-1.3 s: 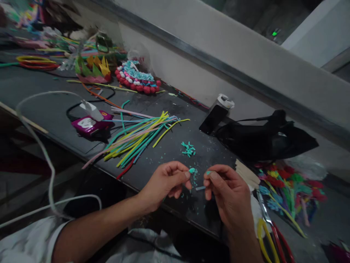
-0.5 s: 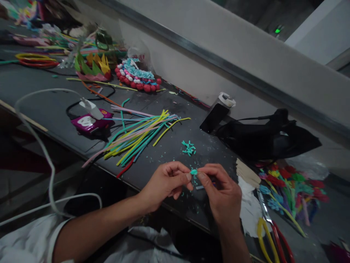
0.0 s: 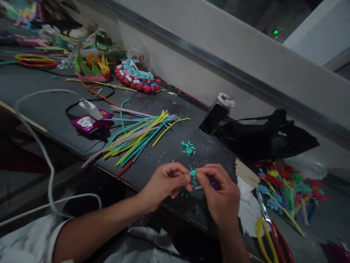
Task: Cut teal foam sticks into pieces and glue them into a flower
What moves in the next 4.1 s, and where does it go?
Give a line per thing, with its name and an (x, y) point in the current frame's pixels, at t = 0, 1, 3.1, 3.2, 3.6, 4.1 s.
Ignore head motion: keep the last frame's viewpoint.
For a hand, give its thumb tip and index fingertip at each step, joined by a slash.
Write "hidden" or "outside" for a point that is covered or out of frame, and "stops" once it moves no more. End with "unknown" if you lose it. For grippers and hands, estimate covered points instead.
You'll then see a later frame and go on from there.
teal foam flower on a stem: (192, 173) (193, 175) (196, 177) (195, 177) (196, 179) (197, 180)
blue hot glue gun: (213, 185) (213, 185) (233, 221) (233, 221) (231, 223) (228, 223)
left hand: (193, 177)/(191, 178) (194, 177)/(192, 179) (196, 180)/(193, 188) stops
right hand: (201, 173)/(199, 174) (201, 175)/(198, 171) (223, 225)/(217, 220) unknown

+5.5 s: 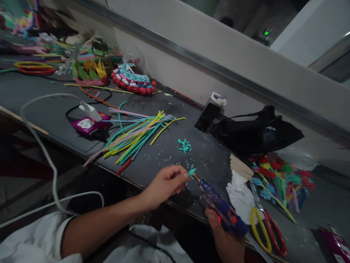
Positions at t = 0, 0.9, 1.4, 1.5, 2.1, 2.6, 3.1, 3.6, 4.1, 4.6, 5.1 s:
teal foam flower on a stem: (191, 172) (190, 169) (187, 165) (187, 165) (186, 165) (186, 163) (189, 167) (190, 169) (191, 171) stops
blue hot glue gun: (220, 207) (224, 193) (218, 186) (213, 185) stops
small teal foam piece: hidden hidden hidden hidden (188, 145) (201, 145) (199, 175) (192, 172) (192, 172) hidden hidden
left hand: (192, 174)/(187, 183) (189, 170)/(186, 178) (186, 166)/(185, 175) (187, 166)/(185, 176) (186, 167)/(184, 174) (186, 166)/(184, 173) (189, 169)/(186, 176) (189, 171)/(186, 178) stops
right hand: (207, 210)/(211, 209) (210, 192)/(225, 193) (217, 186)/(222, 183) (221, 172)/(220, 172) (189, 143)/(190, 141) (200, 145)/(201, 141) (202, 176)/(203, 173) (197, 172)/(195, 172) (197, 173)/(195, 173) (197, 174)/(195, 173) (197, 177)/(196, 175)

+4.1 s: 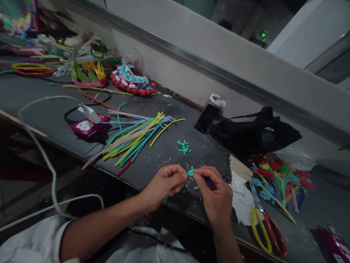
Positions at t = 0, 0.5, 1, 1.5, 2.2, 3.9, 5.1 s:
blue hot glue gun: (210, 185) (210, 185) (210, 185) (210, 185) (215, 189) (226, 219) (226, 219)
right hand: (197, 174)/(195, 174) (197, 175)/(195, 175) (197, 179)/(196, 176) (199, 180)/(197, 181) (217, 191)/(224, 184) (215, 227)/(206, 216) (209, 220)/(207, 221)

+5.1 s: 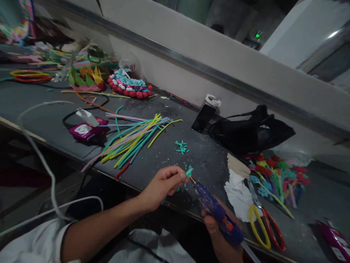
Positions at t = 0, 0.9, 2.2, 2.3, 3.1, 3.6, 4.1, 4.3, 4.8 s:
teal foam flower on a stem: (189, 172) (189, 172) (188, 169) (188, 169) (185, 166) (184, 164) (185, 166) (186, 168) (187, 171)
blue hot glue gun: (218, 212) (218, 212) (224, 195) (222, 195) (215, 192) (209, 190) stops
small teal foam piece: hidden hidden hidden hidden hidden (187, 150) (194, 169) (195, 177) (187, 175)
left hand: (187, 174)/(186, 183) (187, 174)/(186, 183) (186, 172)/(185, 180) (185, 172)/(185, 180) (184, 168)/(183, 177) (183, 167)/(182, 175) (183, 168)/(183, 176) (183, 170)/(182, 177) (184, 172)/(183, 178)
right hand: (205, 216)/(204, 218) (205, 215)/(205, 219) (208, 195)/(223, 199) (209, 193)/(224, 198) (211, 174)/(214, 180) (189, 149)/(189, 150) (199, 170)/(196, 171) (201, 179)/(196, 179) (194, 178)/(196, 174)

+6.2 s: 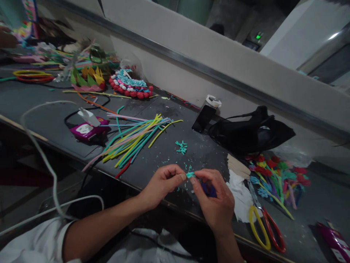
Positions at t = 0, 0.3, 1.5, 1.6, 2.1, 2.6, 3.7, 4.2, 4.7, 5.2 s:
teal foam flower on a stem: (190, 175) (190, 175) (190, 175) (190, 175) (190, 176) (187, 169) (188, 171) (186, 167) (185, 166) (187, 170)
left hand: (187, 176)/(183, 181) (187, 176)/(184, 181) (187, 176)/(184, 181) (188, 176)/(185, 181) (187, 176)/(183, 181) (185, 171)/(185, 180) (186, 173)/(184, 181) (185, 171)/(184, 180) (184, 169)/(182, 179) (186, 172)/(183, 182)
right hand: (195, 179)/(196, 177) (194, 179)/(196, 178) (196, 179)/(194, 182) (196, 178)/(195, 182) (197, 177)/(196, 178) (206, 175)/(202, 174) (194, 173)/(190, 166) (215, 173)/(211, 186) (195, 176)/(194, 186) (192, 177)/(192, 165)

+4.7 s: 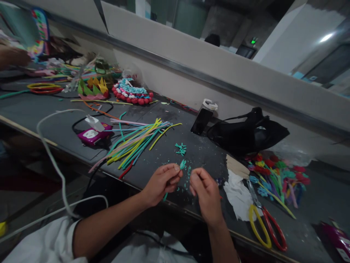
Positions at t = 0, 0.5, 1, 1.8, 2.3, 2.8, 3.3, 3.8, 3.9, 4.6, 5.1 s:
blue hot glue gun: (208, 189) (208, 189) (208, 189) (212, 192) (228, 206) (220, 198) (213, 200) stops
right hand: (192, 174)/(192, 183) (190, 175)/(190, 165) (227, 182)/(230, 202) (213, 197)/(216, 190) (225, 206)/(219, 202) (221, 195)/(213, 183) (199, 199)/(207, 184) (198, 199)/(205, 192) (197, 198)/(205, 192) (199, 197)/(206, 195) (199, 197)/(206, 195)

